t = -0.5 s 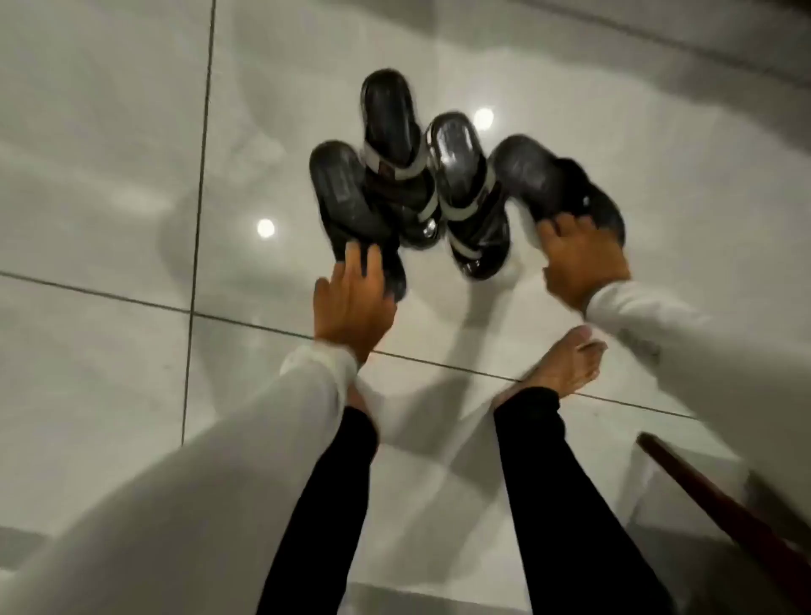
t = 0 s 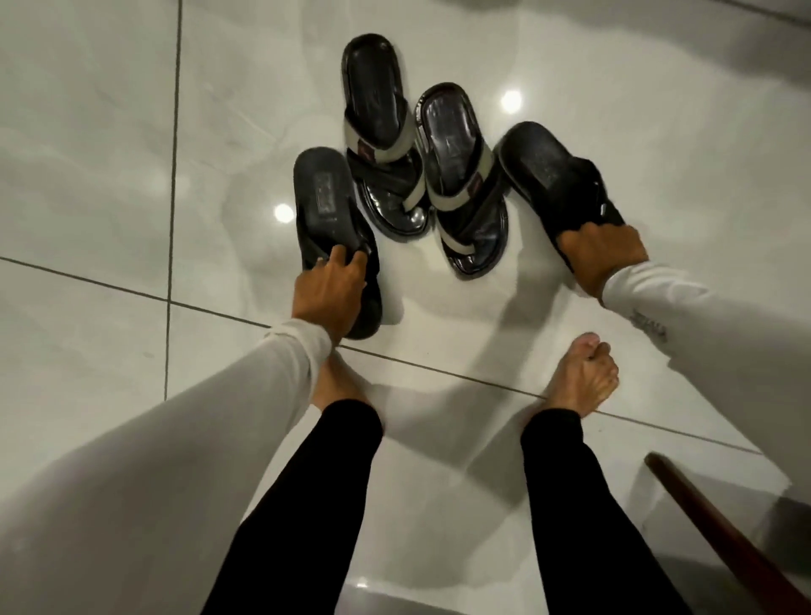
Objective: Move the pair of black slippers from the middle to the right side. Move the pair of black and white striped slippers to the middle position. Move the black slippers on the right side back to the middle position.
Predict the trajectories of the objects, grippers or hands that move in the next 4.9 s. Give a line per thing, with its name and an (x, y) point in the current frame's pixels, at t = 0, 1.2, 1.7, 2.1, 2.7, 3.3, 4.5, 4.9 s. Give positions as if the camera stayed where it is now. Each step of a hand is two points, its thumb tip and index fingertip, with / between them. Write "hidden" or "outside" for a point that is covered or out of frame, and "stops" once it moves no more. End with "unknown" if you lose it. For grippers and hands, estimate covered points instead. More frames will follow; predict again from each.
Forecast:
black slipper: (333, 238) (607, 233) (607, 233) (607, 233) (607, 233) (607, 233) (607, 233) (604, 240)
black slipper: (564, 199) (677, 250) stops
black slipper with white stripes: (383, 137) (383, 137) (380, 142) (326, 188) (214, 117) outside (247, 30) (247, 30)
black slipper with white stripes: (460, 180) (460, 180) (453, 182) (392, 203) (275, 133) outside (351, 21) (351, 21)
left hand: (364, 283)/(358, 256) (537, 282)/(538, 235) (359, 165)/(358, 158) (302, 200)/(308, 191) (195, 128)/(203, 105) (177, 23)/outside (641, 339)/(638, 313) (607, 294)/(617, 271)
right hand: (581, 260)/(571, 245) (651, 320)/(668, 269) (462, 201)/(462, 183) (389, 223)/(385, 207) (262, 135)/(262, 126) (272, 34)/outside (719, 368)/(712, 299) (684, 305)/(672, 279)

